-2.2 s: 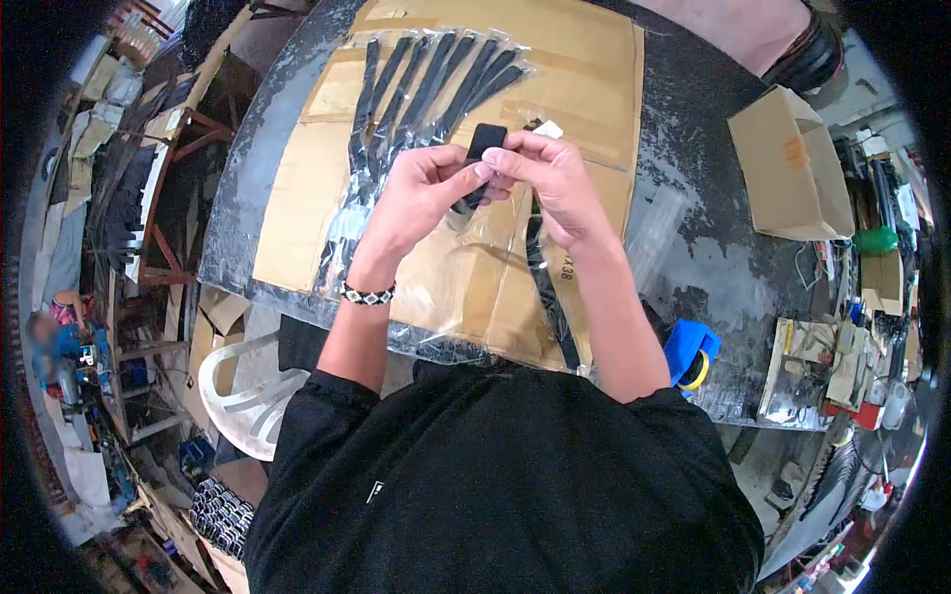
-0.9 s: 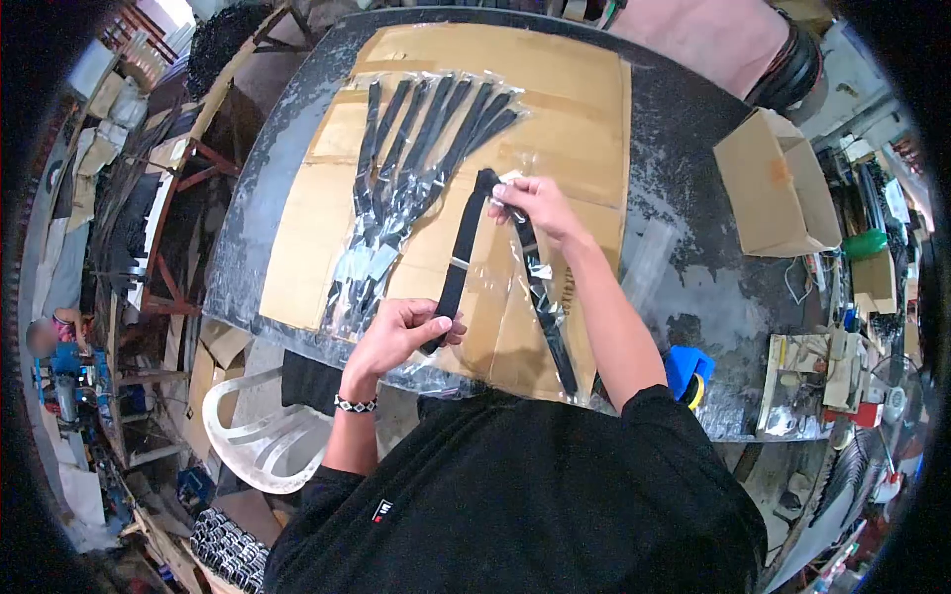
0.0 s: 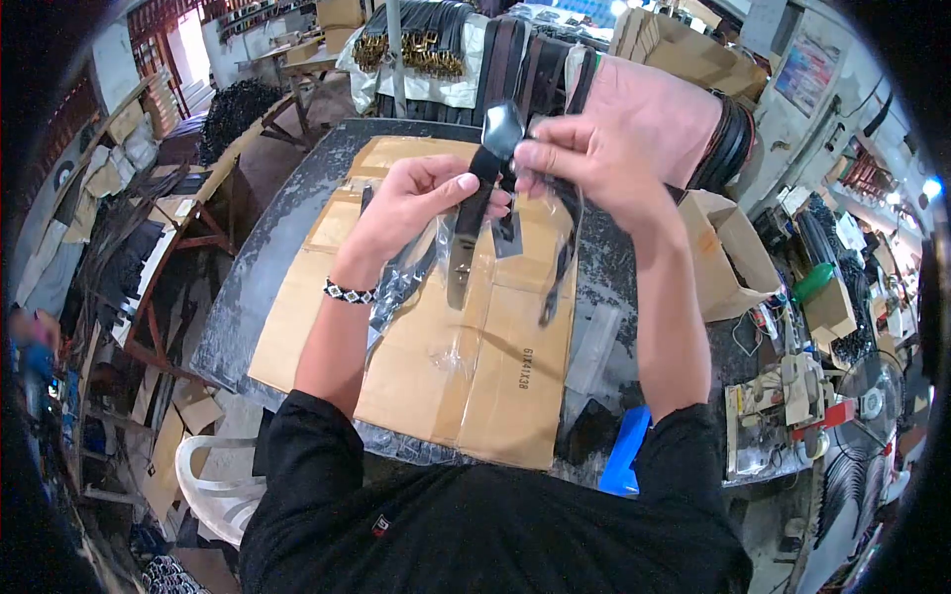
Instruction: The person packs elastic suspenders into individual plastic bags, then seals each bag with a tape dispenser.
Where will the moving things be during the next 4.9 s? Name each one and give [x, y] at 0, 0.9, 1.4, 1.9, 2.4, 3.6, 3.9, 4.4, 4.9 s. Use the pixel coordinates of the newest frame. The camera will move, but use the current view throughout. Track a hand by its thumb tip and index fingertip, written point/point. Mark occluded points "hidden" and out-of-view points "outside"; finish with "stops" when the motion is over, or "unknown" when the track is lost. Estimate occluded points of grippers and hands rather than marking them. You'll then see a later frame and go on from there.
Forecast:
black elastic suspenders: [498, 163] [516, 261] [521, 275] [529, 285] [535, 288] [612, 177] [601, 214] [574, 241] [566, 262]
clear plastic sleeve: [461, 267] [472, 310] [471, 321] [488, 328] [492, 329] [549, 272] [533, 289] [499, 309] [503, 314]
left hand: [473, 178]/[492, 182] [505, 256]/[495, 262] [511, 275]/[500, 274] [519, 284]/[509, 288] [506, 278]/[515, 278] [601, 145]/[600, 145] [596, 180]/[591, 179] [575, 214]/[568, 218] [568, 237]/[557, 245]
right hand: [522, 154]/[525, 175] [546, 277]/[542, 278] [546, 273]/[540, 271] [550, 273]/[546, 273] [555, 277]/[554, 281] [645, 160]/[643, 165] [628, 200]/[632, 202] [595, 227]/[607, 237] [583, 246]/[594, 256]

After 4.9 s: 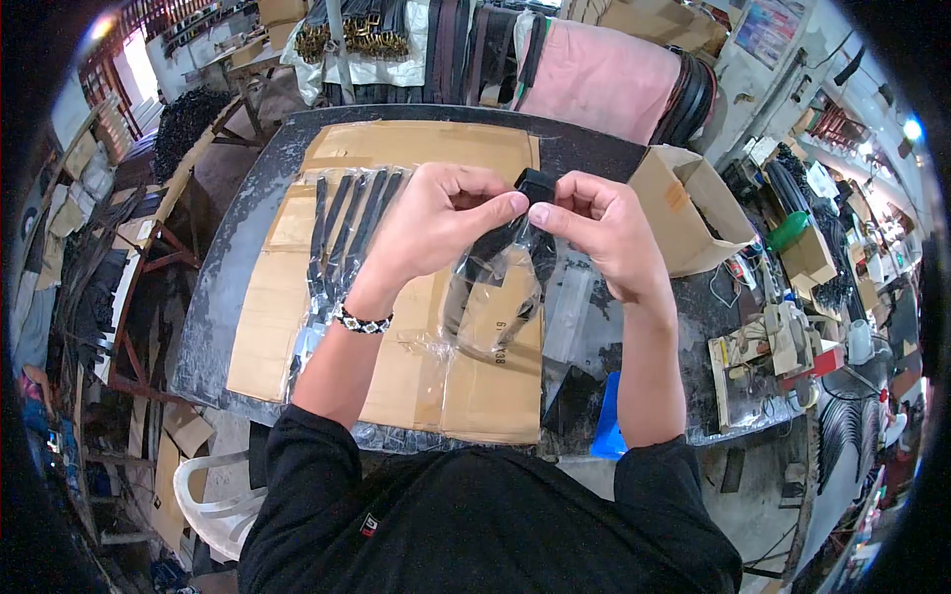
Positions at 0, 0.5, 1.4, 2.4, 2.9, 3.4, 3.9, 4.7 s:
black elastic suspenders: [520, 230] [521, 248] [523, 264] [526, 298] [520, 295] [526, 299] [535, 297] [547, 313]
clear plastic sleeve: [458, 294] [451, 310] [458, 327] [500, 340] [500, 343] [503, 345] [493, 337] [515, 361]
left hand: [519, 204]/[509, 214] [524, 219]/[514, 233] [518, 272]/[523, 267] [508, 280]/[510, 273] [504, 273]/[507, 266] [514, 276]/[518, 269] [534, 290]/[533, 290] [552, 317]/[548, 323]
right hand: [537, 211]/[551, 221] [541, 230]/[551, 240] [536, 246]/[547, 253] [660, 422]/[661, 425] [634, 442]/[632, 445] [622, 463]/[618, 467] [603, 457]/[600, 458] [564, 302]/[566, 283]

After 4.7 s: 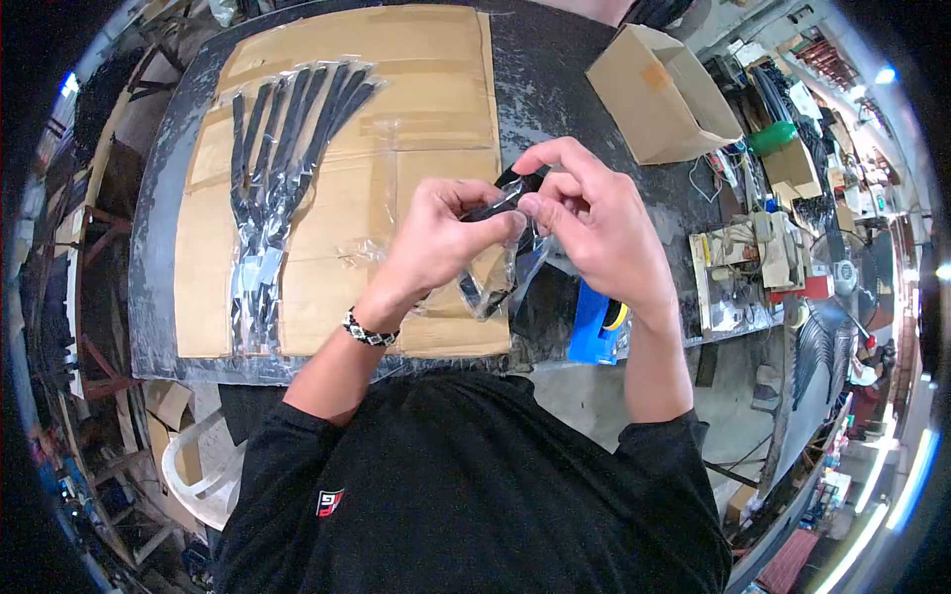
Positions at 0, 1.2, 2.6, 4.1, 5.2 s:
black elastic suspenders: [510, 215] [493, 210] [497, 232] [480, 218] [484, 213]
clear plastic sleeve: [470, 285] [442, 273] [449, 275] [436, 295] [440, 278]
left hand: [517, 220]/[511, 227] [489, 220]/[491, 212] [486, 231]/[483, 228] [448, 233]/[456, 221] [482, 217]/[481, 207]
right hand: [535, 202]/[536, 174] [562, 179]/[560, 168] [508, 239]/[524, 238] [536, 210]/[530, 178] [500, 204]/[516, 199]

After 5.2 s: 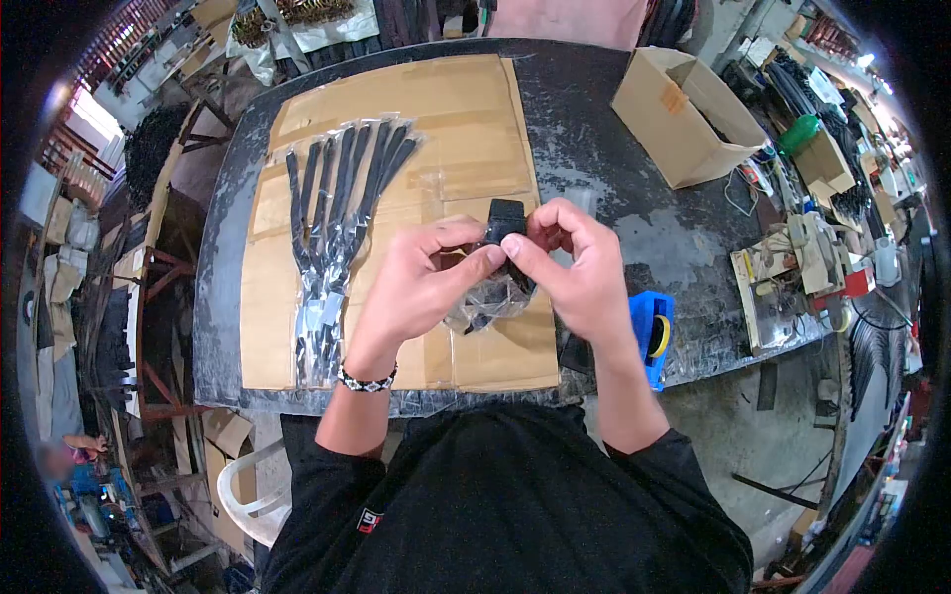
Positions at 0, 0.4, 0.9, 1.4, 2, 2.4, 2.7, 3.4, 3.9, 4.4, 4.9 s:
black elastic suspenders: [501, 252] [494, 233] [480, 115] [496, 104] [493, 164] [485, 183] [489, 187] [489, 199] [498, 196] [508, 130] [496, 130]
clear plastic sleeve: [468, 309] [456, 287] [400, 264] [420, 217] [422, 254] [426, 265] [430, 294] [426, 304] [443, 274] [464, 250] [435, 243]
left hand: [498, 256]/[500, 248] [473, 223]/[483, 188] [453, 73]/[457, 34] [464, 81]/[464, 52] [477, 132]/[471, 102] [467, 149]/[467, 120] [467, 188]/[435, 178] [466, 183]/[444, 180] [480, 163]/[452, 170] [476, 83]/[449, 84] [448, 97]/[475, 90]
right hand: [511, 243]/[526, 238] [537, 223]/[521, 193] [550, 73]/[541, 49] [521, 71]/[542, 12] [514, 133]/[528, 134] [499, 160]/[517, 162] [501, 165]/[523, 170] [499, 177]/[515, 179] [510, 159]/[531, 164] [507, 74]/[535, 75] [532, 89]/[560, 102]

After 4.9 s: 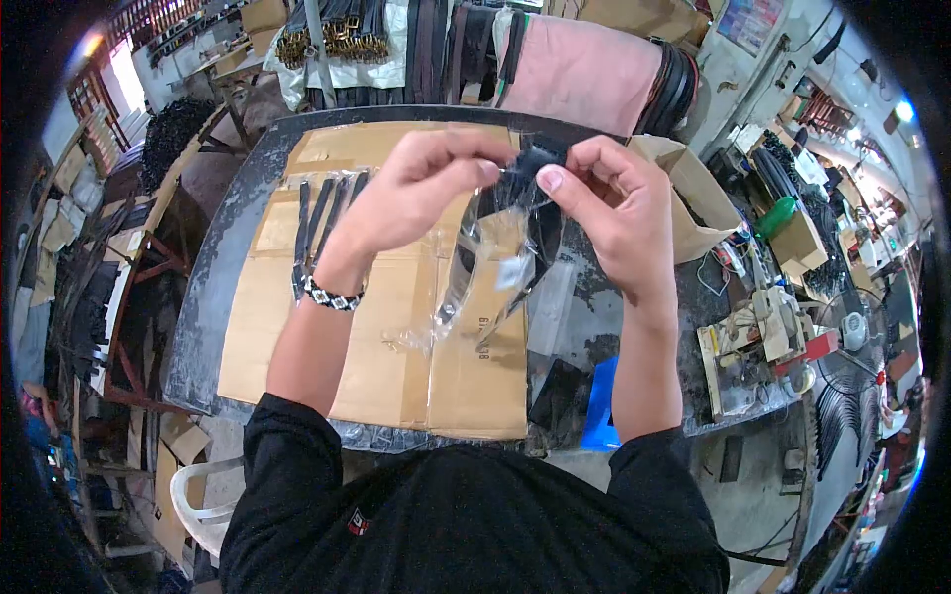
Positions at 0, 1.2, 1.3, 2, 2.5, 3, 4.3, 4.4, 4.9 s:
black elastic suspenders: [517, 200] [524, 269] [523, 271] [520, 252] [512, 259] [502, 251] [509, 273] [506, 269] [448, 275]
clear plastic sleeve: [459, 275] [469, 310] [468, 313] [466, 307] [463, 313] [457, 305] [462, 322] [464, 324] [434, 352]
left hand: [488, 170]/[505, 168] [542, 249]/[515, 243] [538, 250]/[512, 246] [504, 227]/[515, 232] [506, 254]/[512, 250] [505, 248]/[500, 253] [510, 265]/[502, 266] [506, 264]/[499, 264] [435, 244]/[431, 241]
right hand: [547, 175]/[564, 186] [541, 231]/[560, 242] [539, 233]/[556, 245] [533, 225]/[547, 231] [523, 241]/[537, 243] [536, 234]/[532, 235] [534, 263]/[532, 266] [557, 267]/[548, 268] [646, 405]/[645, 405]

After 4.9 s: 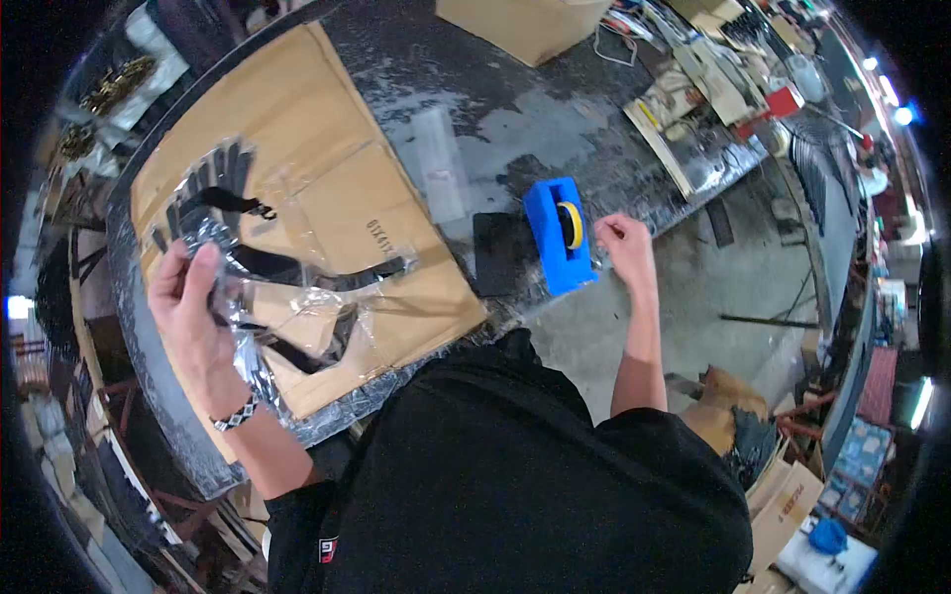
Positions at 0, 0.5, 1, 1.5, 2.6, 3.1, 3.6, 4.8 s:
black elastic suspenders: [245, 260] [254, 252] [263, 252] [267, 254] [252, 294] [255, 292] [267, 290] [255, 311]
clear plastic sleeve: [290, 350] [301, 357] [306, 355] [309, 352] [277, 384] [285, 380] [288, 383] [269, 392]
left hand: [206, 245]/[202, 245] [214, 247]/[211, 242] [218, 244]/[216, 236] [226, 244]/[225, 238] [267, 266]/[273, 263] [266, 266]/[274, 262] [289, 272]/[288, 261] [252, 332]/[249, 303]
right hand: [601, 224]/[600, 224] [585, 263]/[588, 266] [593, 285]/[593, 291] [586, 290]/[584, 293] [241, 275]/[217, 251] [252, 256]/[230, 240] [266, 257]/[242, 228] [254, 311]/[273, 290]

